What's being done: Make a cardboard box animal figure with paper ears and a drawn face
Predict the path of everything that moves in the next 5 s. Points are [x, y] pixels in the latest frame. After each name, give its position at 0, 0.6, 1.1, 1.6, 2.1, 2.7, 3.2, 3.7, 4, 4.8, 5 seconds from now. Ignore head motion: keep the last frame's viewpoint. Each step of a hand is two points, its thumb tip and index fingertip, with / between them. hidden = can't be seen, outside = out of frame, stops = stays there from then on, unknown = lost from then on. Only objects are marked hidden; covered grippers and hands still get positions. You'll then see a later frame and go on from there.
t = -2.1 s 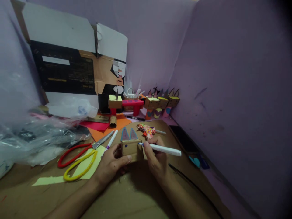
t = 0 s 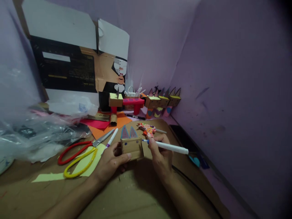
white marker with blue tip: [166, 146] [160, 147] [159, 147] [159, 147] [159, 147] [165, 145] [160, 146] stops
right hand: [150, 139]/[151, 146] [145, 141]/[147, 147] [145, 141]/[146, 146] [145, 141]/[147, 147] [144, 141]/[146, 147] [149, 138]/[151, 146] [145, 141]/[147, 148] stops

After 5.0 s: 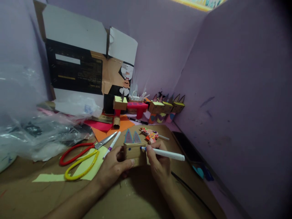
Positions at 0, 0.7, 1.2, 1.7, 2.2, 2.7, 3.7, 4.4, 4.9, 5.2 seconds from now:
white marker with blue tip: [163, 153] [164, 152] [155, 155] [154, 159] [154, 159] [154, 158] [153, 157] [153, 157] [166, 160] [185, 152]
right hand: [148, 146]/[149, 153] [149, 145]/[151, 154] [141, 148]/[142, 155] [138, 152]/[139, 158] [138, 152]/[138, 157] [139, 150]/[140, 158] [138, 150]/[138, 155] [137, 151]/[139, 157] [149, 149]/[150, 156] [170, 140]/[169, 146]

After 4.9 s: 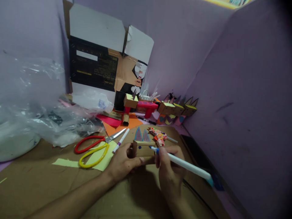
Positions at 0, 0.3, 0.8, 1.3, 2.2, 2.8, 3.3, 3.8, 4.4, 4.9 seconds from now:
white marker with blue tip: [179, 161] [199, 156] [185, 154] [179, 157] [179, 154] stops
left hand: [145, 159]/[142, 147] [144, 156]/[140, 145] [143, 155]/[139, 143] [143, 156]/[140, 146] [146, 158]/[142, 148] stops
right hand: [161, 148]/[161, 155] [183, 142]/[181, 148] [173, 143]/[164, 139] [162, 147]/[162, 146] [161, 146]/[160, 151] stops

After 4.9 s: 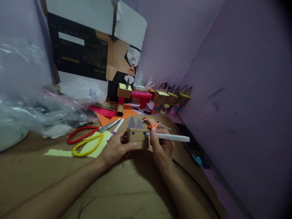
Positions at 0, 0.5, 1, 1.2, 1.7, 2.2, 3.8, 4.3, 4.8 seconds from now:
cardboard box animal head with ears: [138, 138] [138, 138] [138, 139] [139, 138] [137, 135] [118, 119] [129, 135] [129, 129] [128, 127]
white marker with blue tip: [168, 137] [166, 137] [166, 136] [168, 135] [181, 134] [174, 136] [161, 138] [156, 145] [150, 152]
small white marker cap: hidden hidden hidden hidden hidden [136, 148] [147, 127] [141, 136] [134, 146]
left hand: [138, 144]/[136, 135] [138, 144]/[137, 135] [138, 144]/[137, 134] [138, 143]/[136, 134] [138, 141]/[135, 133] [121, 128]/[118, 124] [126, 129]/[121, 130] [126, 129]/[120, 122] [134, 149]/[131, 162]
right hand: [152, 132]/[152, 137] [151, 133]/[151, 137] [150, 132]/[150, 136] [153, 129]/[153, 135] [168, 124]/[166, 125] [158, 129]/[160, 123] [151, 135]/[154, 132] unknown

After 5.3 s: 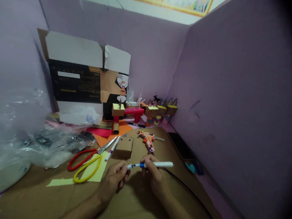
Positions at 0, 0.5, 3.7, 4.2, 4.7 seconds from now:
white marker with blue tip: [154, 165] [149, 174] [95, 137] [106, 138] [106, 138]
white marker with purple band: [113, 148] [113, 148] [113, 148] [113, 148] [110, 143]
left hand: [130, 163]/[127, 176] [136, 173]/[136, 178] [98, 145]/[98, 136] [103, 150]/[105, 148] [99, 150]/[101, 152]
right hand: [145, 158]/[141, 165] [135, 170]/[133, 163] unknown

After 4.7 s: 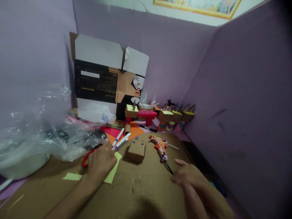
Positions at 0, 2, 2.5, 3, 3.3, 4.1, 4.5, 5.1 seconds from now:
white marker with purple band: [121, 143] hidden hidden hidden [141, 169] [143, 171] [144, 171] [139, 172]
tiny pale paper piece: hidden hidden hidden [168, 120] [146, 175] [145, 194] [144, 180] hidden
right hand: [174, 176]/[171, 168] [190, 118]/[186, 117] [169, 114]/[166, 113] [166, 123]/[165, 124] [144, 178]/[145, 171] [139, 190]/[141, 171] [141, 182]/[145, 183] [144, 178]/[147, 180]

